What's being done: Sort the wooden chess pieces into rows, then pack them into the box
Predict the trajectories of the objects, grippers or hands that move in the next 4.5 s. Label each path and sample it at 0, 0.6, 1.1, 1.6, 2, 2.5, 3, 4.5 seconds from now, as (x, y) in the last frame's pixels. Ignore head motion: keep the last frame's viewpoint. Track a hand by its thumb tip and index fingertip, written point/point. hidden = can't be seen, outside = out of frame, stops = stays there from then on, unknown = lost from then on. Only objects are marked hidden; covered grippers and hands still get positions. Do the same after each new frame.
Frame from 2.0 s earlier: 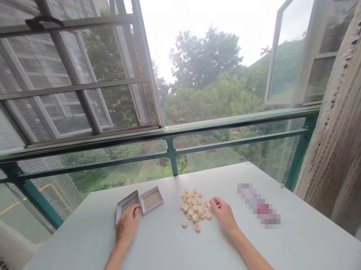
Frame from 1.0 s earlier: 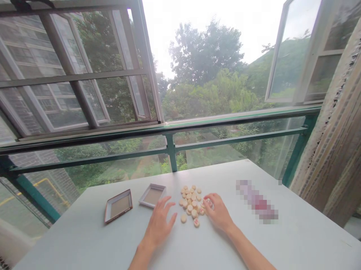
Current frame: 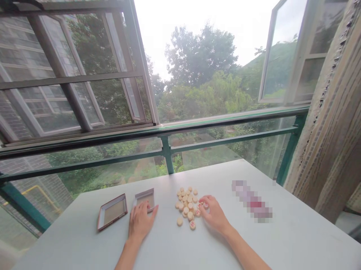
round wooden chess piece: (180, 221) (180, 221) (176, 221) (169, 212) (168, 212) (168, 212) hidden hidden
left hand: (155, 207)/(151, 209) (186, 219)/(186, 210) (177, 222)/(177, 215) (173, 216)/(175, 208) (192, 229)/(197, 225) (187, 225)/(192, 225) (183, 225)/(189, 222) (188, 227)/(189, 212)
right hand: (202, 206)/(199, 204) (206, 208)/(200, 202) (207, 206)/(203, 206) (204, 210)/(201, 208) (207, 213)/(202, 209) (202, 214)/(198, 214) (198, 221)/(192, 209) (198, 217)/(194, 208)

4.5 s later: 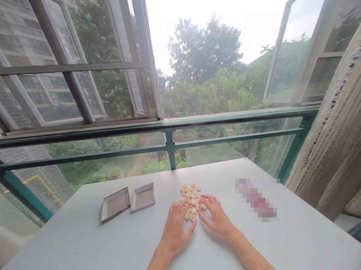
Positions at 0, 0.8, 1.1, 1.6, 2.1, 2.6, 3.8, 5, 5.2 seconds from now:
left hand: (192, 222)/(194, 207) (191, 215)/(193, 201) (190, 215)/(193, 203) (189, 215)/(192, 204) (178, 206)/(178, 197) (181, 203)/(180, 197) (181, 206)/(181, 199) (188, 199)/(191, 195) (188, 195)/(190, 195)
right hand: (202, 213)/(199, 204) (194, 203)/(194, 204) (200, 199)/(198, 198) (209, 198)/(209, 199) (203, 200)/(198, 199) (191, 210)/(186, 207) (193, 211)/(187, 213) (197, 200)/(195, 201) (199, 197)/(196, 196)

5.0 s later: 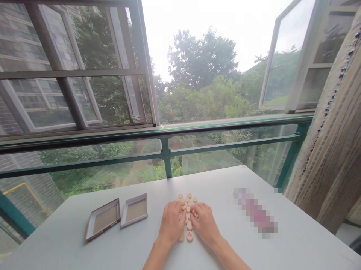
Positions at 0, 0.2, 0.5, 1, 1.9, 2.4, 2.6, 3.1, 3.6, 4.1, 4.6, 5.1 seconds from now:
left hand: (183, 213)/(187, 208) (183, 208)/(185, 208) (172, 206)/(172, 203) (178, 215)/(177, 209) (186, 209)/(183, 197) (190, 215)/(188, 202) (197, 245)/(195, 213) (192, 220)/(188, 202) (177, 222)/(172, 208) (178, 222)/(171, 207) (183, 225)/(176, 203) (180, 214)/(174, 197)
right hand: (193, 214)/(190, 215) (195, 210)/(192, 210) (197, 207)/(194, 205) (202, 205)/(199, 201) (202, 203)/(197, 201) (204, 199)/(198, 198) (198, 203)/(193, 200) (200, 247)/(195, 203) (185, 237)/(185, 201) (183, 227)/(183, 201) (202, 192)/(195, 192) (204, 191)/(195, 194)

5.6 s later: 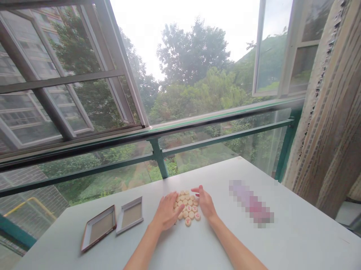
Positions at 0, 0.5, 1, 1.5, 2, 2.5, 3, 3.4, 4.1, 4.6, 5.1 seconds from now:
pile of wooden chess pieces: (186, 207) (178, 210) (181, 205) (178, 208) (178, 208) (186, 206) (184, 209) (179, 211) (179, 209) stops
left hand: (182, 205)/(179, 194) (199, 222)/(193, 198) (196, 214)/(192, 192) (199, 208)/(195, 195) (202, 211)/(200, 198) (183, 201)/(179, 192) (180, 203)/(182, 200) (177, 219)/(175, 201) (177, 212)/(177, 197) (176, 212)/(176, 198) (179, 223)/(176, 200)
right hand: (201, 186)/(192, 191) (208, 185)/(196, 190) (206, 185)/(196, 190) (210, 184)/(200, 189) (209, 184)/(200, 190) (206, 185)/(197, 190) (184, 203)/(184, 197) (182, 219)/(182, 200) (185, 231)/(182, 198) (183, 219)/(181, 199) (194, 201)/(191, 195)

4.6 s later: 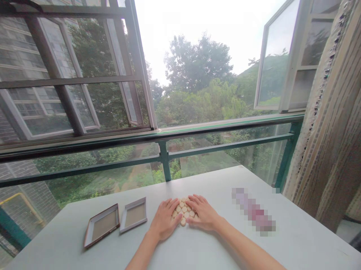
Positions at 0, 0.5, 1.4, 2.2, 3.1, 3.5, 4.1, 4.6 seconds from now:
left hand: (180, 215)/(180, 201) (183, 226)/(180, 203) (181, 221)/(181, 222) (196, 243)/(200, 231) (195, 239)/(196, 223) (178, 228)/(180, 224) (177, 229)/(180, 227) (191, 240)/(193, 230)
right hand: (187, 222)/(185, 202) (199, 205)/(196, 199) (204, 212)/(203, 206) (204, 210)/(199, 206) (204, 215)/(202, 215) (205, 222)/(203, 221) (198, 222)/(195, 220) (196, 224)/(192, 224)

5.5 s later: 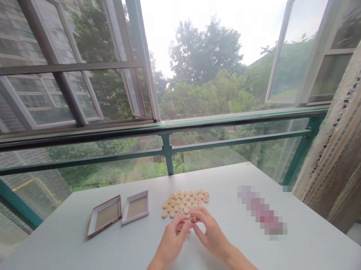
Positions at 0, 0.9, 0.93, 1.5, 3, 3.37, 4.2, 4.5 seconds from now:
red-marked wooden chess piece: (193, 219) (188, 220) stops
right hand: (195, 224)/(188, 217) (189, 219)/(186, 213) (189, 219)/(186, 213) (188, 218)/(186, 217) (187, 222)/(183, 216) (188, 220)/(185, 216) stops

